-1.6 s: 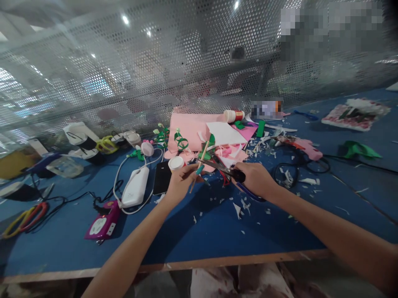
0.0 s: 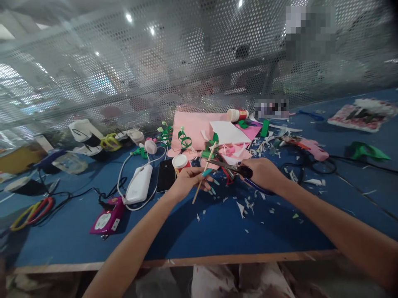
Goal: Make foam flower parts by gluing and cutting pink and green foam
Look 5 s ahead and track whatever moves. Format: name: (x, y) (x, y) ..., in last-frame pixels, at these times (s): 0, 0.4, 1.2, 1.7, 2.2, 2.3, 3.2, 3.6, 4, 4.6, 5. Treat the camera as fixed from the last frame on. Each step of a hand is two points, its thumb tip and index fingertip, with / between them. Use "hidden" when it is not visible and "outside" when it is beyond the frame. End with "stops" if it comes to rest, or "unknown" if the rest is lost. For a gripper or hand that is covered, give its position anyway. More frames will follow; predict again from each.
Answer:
large dark-handled scissors: (241, 171) (236, 175) (239, 173) (239, 173) (240, 171) (240, 172) (238, 174) (239, 175) (239, 178) (236, 179) (235, 179)
thin wooden stick: (204, 174) (202, 166) (205, 162) (205, 164) (204, 169) (205, 171) (213, 175) (216, 175) (213, 179) (210, 171) (209, 172)
left hand: (208, 174)/(212, 171) (202, 172)/(203, 169) (205, 173)/(207, 167) (201, 173)/(205, 170) (208, 174)/(209, 170) (210, 174)/(210, 171) (214, 182)/(219, 175) (215, 184)/(220, 180) (215, 185)/(218, 184) (210, 178)/(214, 174) (209, 180)/(210, 178)
right hand: (242, 172)/(243, 172) (238, 176)/(238, 174) (238, 175)/(239, 173) (241, 174)/(241, 172) (237, 173)/(240, 171) (236, 172)/(240, 170) (234, 175)/(236, 167) (237, 178)/(234, 171) (237, 180)/(233, 172) (232, 180)/(233, 179) (233, 182)/(234, 179)

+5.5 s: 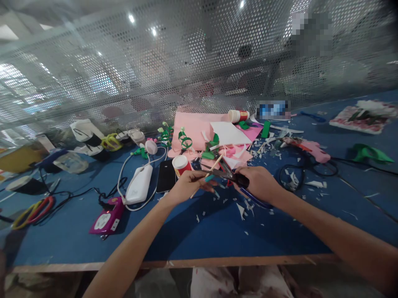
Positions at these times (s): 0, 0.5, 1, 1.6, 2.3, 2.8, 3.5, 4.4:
thin wooden stick: (206, 176) (206, 167) (206, 169) (203, 178) (204, 175) (208, 172) (217, 173) (215, 170)
left hand: (212, 179)/(217, 180) (204, 177)/(208, 172) (203, 177)/(207, 173) (210, 179)/(212, 177) (209, 177)/(211, 172) (210, 181)/(213, 175) (211, 183)/(217, 182) (212, 179)/(217, 173)
right hand: (236, 181)/(235, 178) (232, 184)/(234, 185) (234, 182)/(235, 180) (236, 181)/(238, 182) (236, 178)/(238, 178) (235, 176)/(237, 172) (232, 179)/(231, 168) (226, 181)/(227, 174)

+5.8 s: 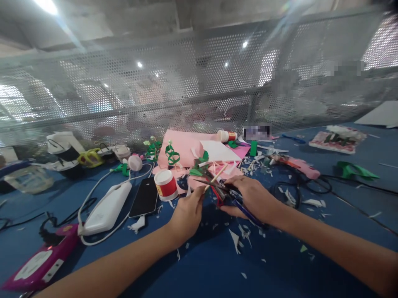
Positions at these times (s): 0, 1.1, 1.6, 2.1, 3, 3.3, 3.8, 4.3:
thin wooden stick: (210, 184) (219, 192) (221, 193) (221, 190) (223, 188) stops
left hand: (199, 197)/(208, 191) (202, 206)/(211, 199) (205, 204)/(212, 203) (207, 205)/(212, 200) (215, 204)/(216, 213) (221, 206)/(222, 211) (210, 202)/(219, 201) (204, 196)/(212, 198)
right hand: (223, 205)/(223, 187) (231, 200)/(226, 198) (234, 201)/(224, 197) (234, 198)/(228, 194) (236, 192)/(231, 177) (235, 191)/(231, 177) (236, 192)/(232, 186) (235, 196)/(234, 196)

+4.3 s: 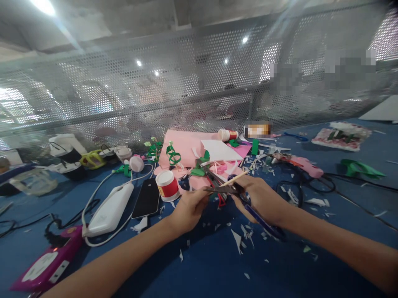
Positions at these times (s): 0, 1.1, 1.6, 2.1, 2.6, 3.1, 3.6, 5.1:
large dark-handled scissors: (240, 194) (245, 187) (245, 184) (245, 185) (245, 187) (241, 191) stops
thin wooden stick: (222, 186) (219, 179) (219, 177) (216, 175) (220, 176) (222, 186) (222, 186) (225, 185)
left hand: (205, 197)/(214, 198) (214, 192)/(218, 192) (218, 188)/(220, 191) (209, 184)/(214, 185) (206, 188)/(215, 183) (207, 198)/(218, 191) (208, 198)/(216, 192) (207, 200)/(219, 201)
right hand: (237, 196)/(236, 197) (234, 192)/(234, 194) (232, 189)/(232, 192) unknown

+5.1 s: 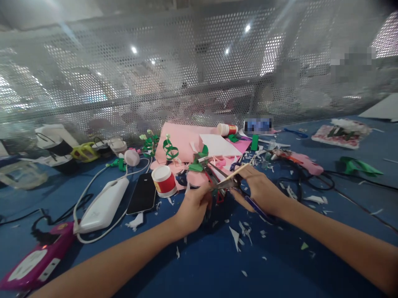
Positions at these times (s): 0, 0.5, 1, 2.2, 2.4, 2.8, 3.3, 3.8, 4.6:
left hand: (205, 197)/(217, 198) (208, 193)/(214, 189) (207, 190)/(215, 187) (206, 194)/(216, 195) (205, 194)/(216, 195) (205, 194)/(217, 194) (204, 195)/(217, 192) (205, 199)/(219, 192) (206, 193)/(215, 196)
right hand: (235, 189)/(233, 183) (231, 191)/(232, 185) (230, 192)/(229, 183) (240, 192)/(238, 189) (239, 192)/(239, 189) (239, 192)/(241, 191) (237, 191)/(238, 190) (239, 191)/(237, 188) (240, 191)/(236, 186)

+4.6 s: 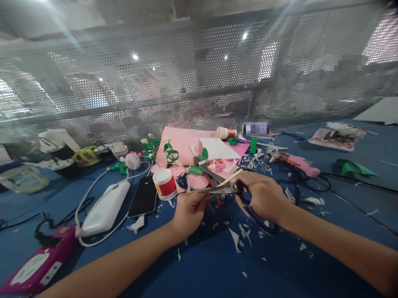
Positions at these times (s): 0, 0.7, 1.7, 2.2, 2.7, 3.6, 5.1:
large dark-handled scissors: (239, 191) (240, 186) (238, 190) (238, 193) (238, 188) (239, 188) (242, 183)
thin wooden stick: (221, 185) (223, 180) (218, 179) (212, 191) (209, 186) (206, 186) (207, 177)
left hand: (206, 195)/(215, 198) (213, 192)/(222, 191) (211, 191)/(218, 190) (210, 203)/(216, 202) (213, 194)/(221, 189) (213, 195)/(217, 199) (208, 188)/(216, 182)
right hand: (239, 193)/(236, 188) (240, 190)/(241, 188) (236, 194)/(236, 190) (237, 196)/(239, 196) (237, 192)/(236, 191) (236, 191)/(238, 193) (237, 186)/(244, 193)

